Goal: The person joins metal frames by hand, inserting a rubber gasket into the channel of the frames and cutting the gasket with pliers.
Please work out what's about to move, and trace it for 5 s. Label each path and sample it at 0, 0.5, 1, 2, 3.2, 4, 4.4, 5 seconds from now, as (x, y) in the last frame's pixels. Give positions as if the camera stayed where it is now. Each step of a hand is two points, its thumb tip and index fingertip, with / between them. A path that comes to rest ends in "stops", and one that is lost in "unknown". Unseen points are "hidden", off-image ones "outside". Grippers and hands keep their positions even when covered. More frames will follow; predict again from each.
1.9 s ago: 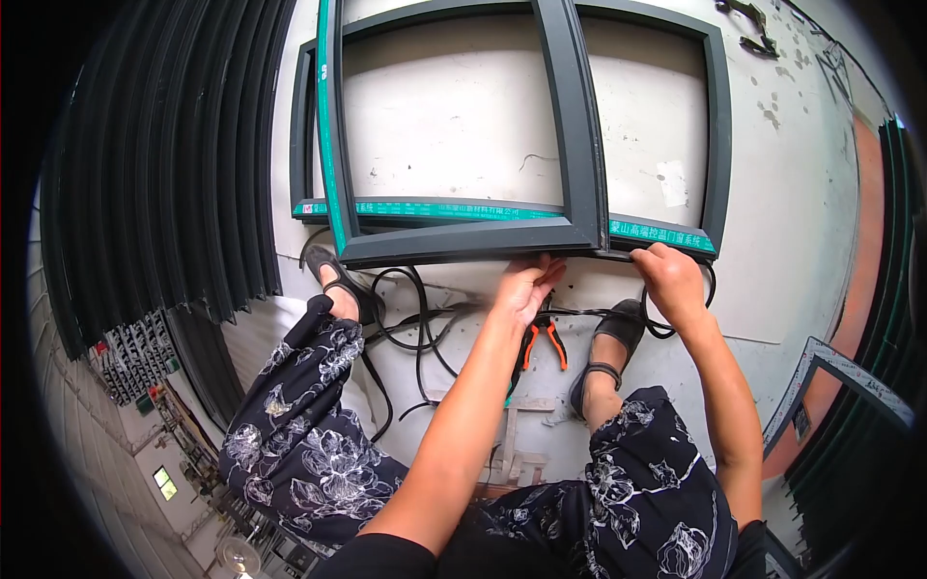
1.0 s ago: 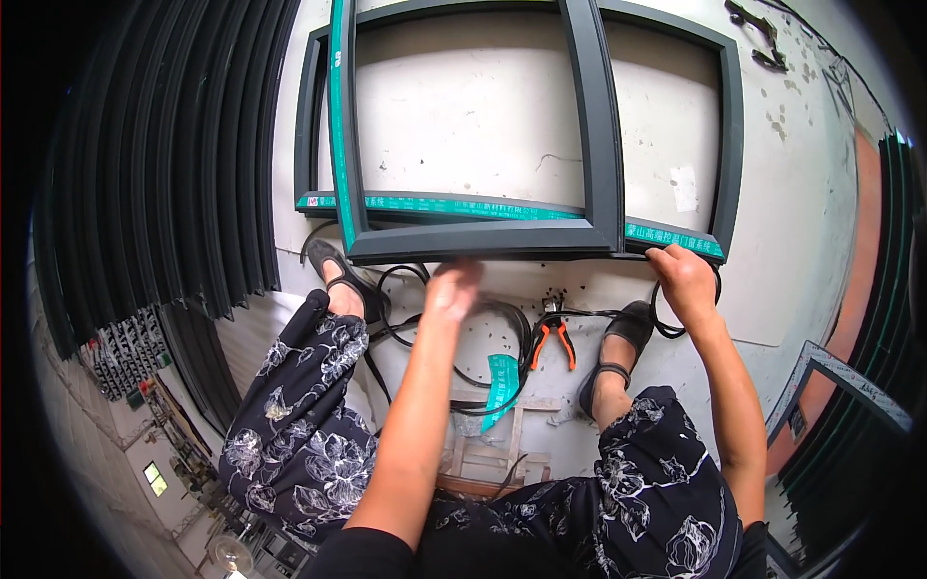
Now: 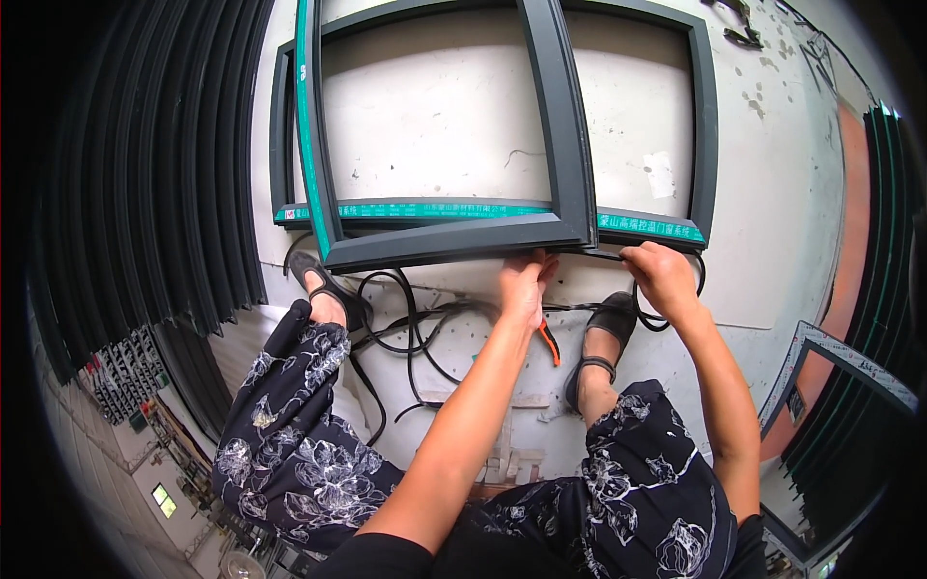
dark gray metal window frame with green tape: (563, 109) (563, 106) (563, 108) (639, 84) (358, 154) (368, 173) stops
black rubber gasket strip: (605, 256) (605, 249) (607, 251) (670, 315) (450, 327) (470, 318) (465, 323) (458, 309)
orange-handled pliers: (547, 337) (547, 337) (547, 337) (547, 337) (547, 337) (536, 351) (524, 397) (495, 353)
left hand: (544, 257)/(538, 244) (570, 259)/(565, 243) (505, 267)/(501, 252) (352, 221)/(383, 233) (429, 304)/(440, 303) (442, 310)/(453, 312) (435, 316)/(450, 314) (441, 311)/(452, 314)
right hand: (629, 262)/(630, 258) (627, 259)/(626, 247) (631, 262)/(627, 250) (509, 305)/(525, 284) (573, 233)/(573, 182) (549, 347)/(561, 341) (526, 401)/(527, 402) (510, 368)/(481, 350)

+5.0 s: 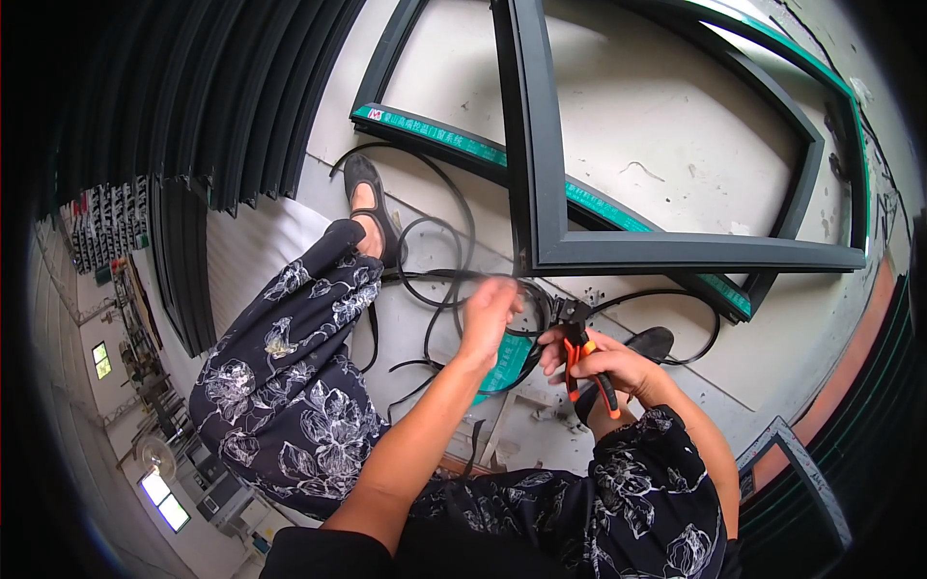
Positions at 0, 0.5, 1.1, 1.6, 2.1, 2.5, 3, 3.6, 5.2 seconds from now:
black rubber gasket strip: (519, 285) (528, 282) (532, 286) (532, 286) (535, 283) (526, 314) (543, 307) (549, 293) (543, 274)
orange-handled pliers: (579, 352) (552, 297) (540, 297) (536, 293) (574, 314) (603, 291) (673, 297) stops
left hand: (511, 283)/(519, 290) (516, 286)/(521, 289) (516, 289)/(517, 287) (516, 291)/(515, 283) (521, 284)/(520, 290) (517, 286)/(527, 288) (506, 274)/(508, 276) (521, 264)/(527, 262) (524, 268)/(526, 253)
right hand: (574, 368)/(544, 339) (557, 318)/(562, 309) (553, 313)/(561, 305) (551, 312)/(567, 310) (600, 322)/(604, 324) (603, 287)/(613, 271) (548, 327)/(553, 316) (570, 310)/(573, 303) (575, 287)/(572, 269)

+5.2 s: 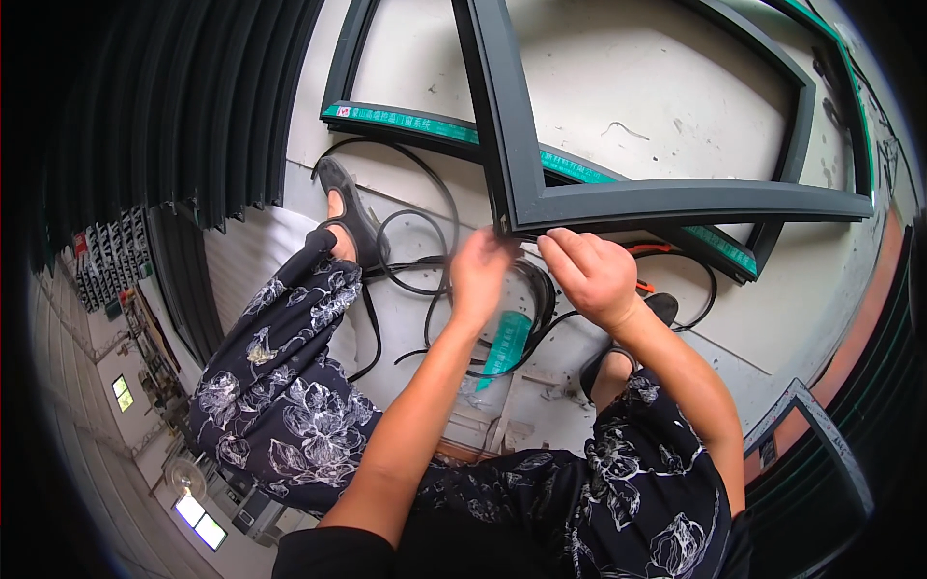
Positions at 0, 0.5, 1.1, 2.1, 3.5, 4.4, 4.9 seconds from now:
dark gray metal window frame with green tape: (500, 87) (500, 88) (499, 91) (499, 86) (574, 218) (601, 223) (599, 222)
black rubber gasket strip: (529, 250) (548, 262) (551, 256) (778, 275) (703, 304) (722, 301) (716, 298)
left hand: (507, 246)/(508, 230) (513, 240)/(517, 238) (518, 242)/(520, 232) (533, 240)/(533, 231) (435, 195)/(435, 184) (441, 205)/(441, 191) (454, 205)/(453, 195)
right hand: (557, 261)/(550, 242) (580, 255)/(572, 242) (577, 253)/(581, 255) (826, 273)/(832, 261) (740, 321)/(751, 293) (745, 313)/(744, 316) (736, 310)/(738, 306)

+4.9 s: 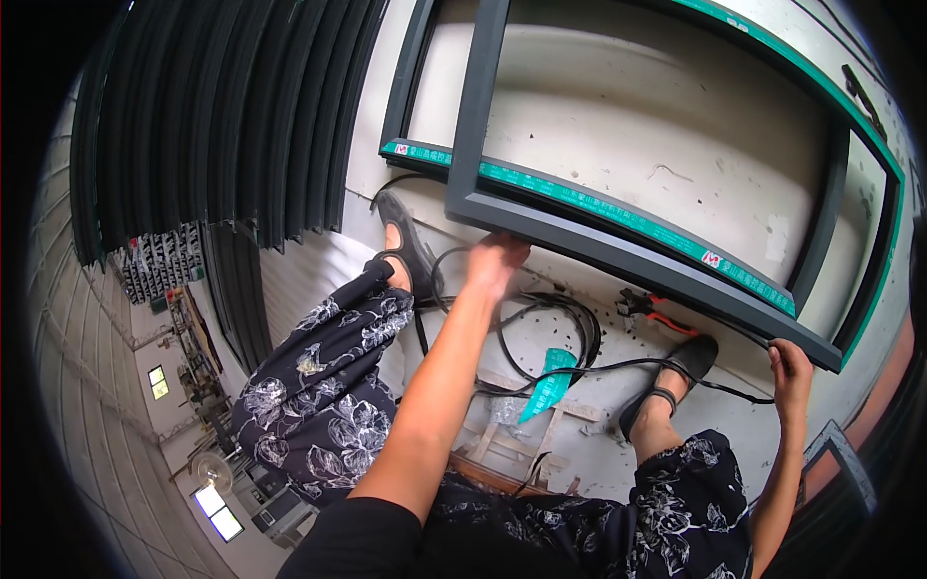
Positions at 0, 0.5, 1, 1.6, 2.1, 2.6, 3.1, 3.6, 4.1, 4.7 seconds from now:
dark gray metal window frame with green tape: (642, 265) (642, 265) (640, 266) (646, 271) (645, 267) (654, 271) (650, 268) (654, 270) (640, 270) (652, 280)
left hand: (507, 243)/(506, 233) (470, 226)/(470, 217) (515, 254)/(515, 240) (530, 254)/(529, 243) (555, 260)/(554, 246) (585, 274)/(586, 261) (608, 275)/(607, 263) (634, 284)/(633, 270) (528, 247)/(529, 236) (506, 239)/(521, 241)
right hand: (774, 351)/(776, 347) (777, 350)/(780, 346) (771, 353)/(774, 348) (764, 364)/(771, 353) (776, 366)/(782, 360) (768, 363)/(774, 360) (768, 360)/(772, 357) (767, 356)/(770, 354) (767, 355)/(771, 351) (775, 354)/(791, 323)

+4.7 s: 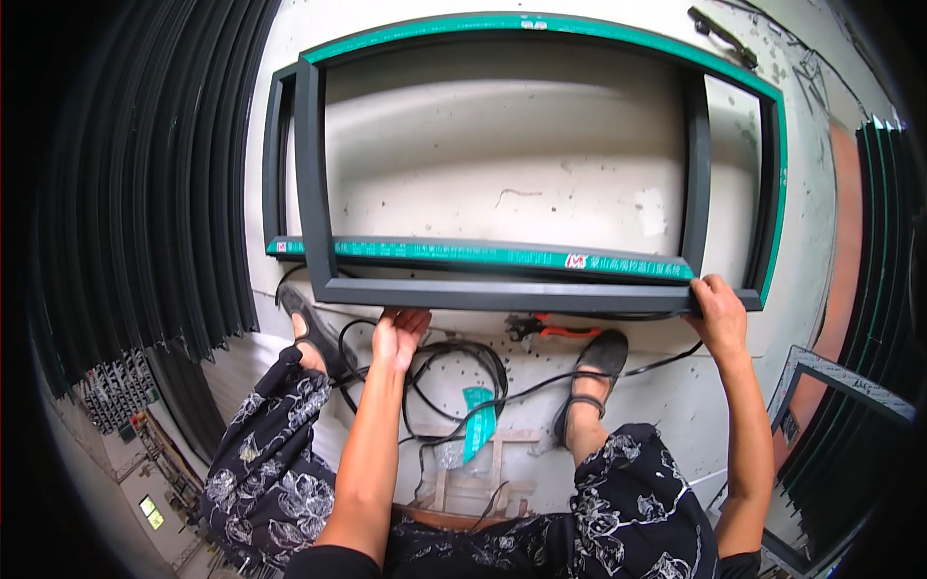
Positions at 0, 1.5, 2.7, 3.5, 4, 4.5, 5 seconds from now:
dark gray metal window frame with green tape: (533, 297) (471, 205) (473, 210) (481, 212) stops
black rubber gasket strip: (659, 317) (588, 323) (648, 347) (664, 342) (667, 347) (638, 352) (662, 348)
left hand: (391, 300)/(407, 298) (426, 200)/(436, 198) (428, 213)/(432, 206) (454, 233)/(463, 230) (453, 229)/(456, 227) (446, 225)/(450, 225) (430, 217)/(437, 213)
right hand: (692, 318)/(696, 283) (651, 385)/(661, 354) (700, 366)/(690, 384) (687, 356)/(690, 351) (690, 357)/(695, 354) (679, 367)/(680, 391) (668, 368)/(672, 372)

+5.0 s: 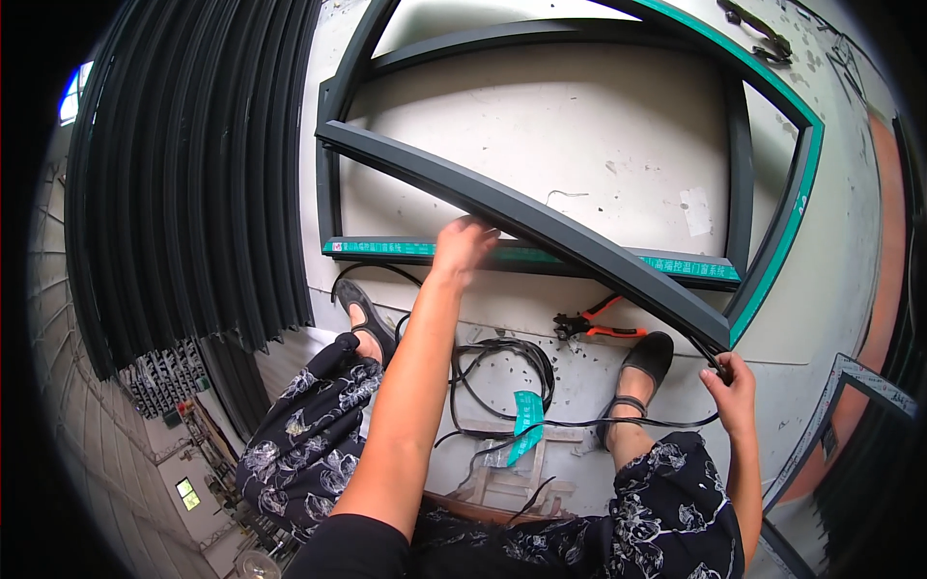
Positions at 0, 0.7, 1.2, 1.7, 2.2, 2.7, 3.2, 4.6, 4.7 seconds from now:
dark gray metal window frame with green tape: (533, 219) (531, 218) (535, 222) (539, 258) (532, 277) (535, 278) (534, 277) (541, 283) (543, 284)
black rubber gasket strip: (701, 349) (703, 343) (706, 348) (714, 369) (692, 376) (669, 387) (676, 375) (694, 373) (695, 375)
left hand: (481, 219)/(488, 215) (497, 223)/(501, 212) (499, 228)/(504, 216) (509, 267)/(514, 257) (524, 295)/(526, 277) (524, 296)/(525, 275) (524, 290)/(525, 275) (579, 316)/(579, 304) (582, 318)/(581, 305)
right hand: (708, 370)/(712, 375) (733, 356)/(736, 352) (720, 365)/(728, 355) (735, 379)/(740, 376) (721, 391)/(718, 405) (713, 402)/(711, 415) (714, 394)/(710, 410) (711, 390)/(718, 387) (710, 390)/(717, 387)

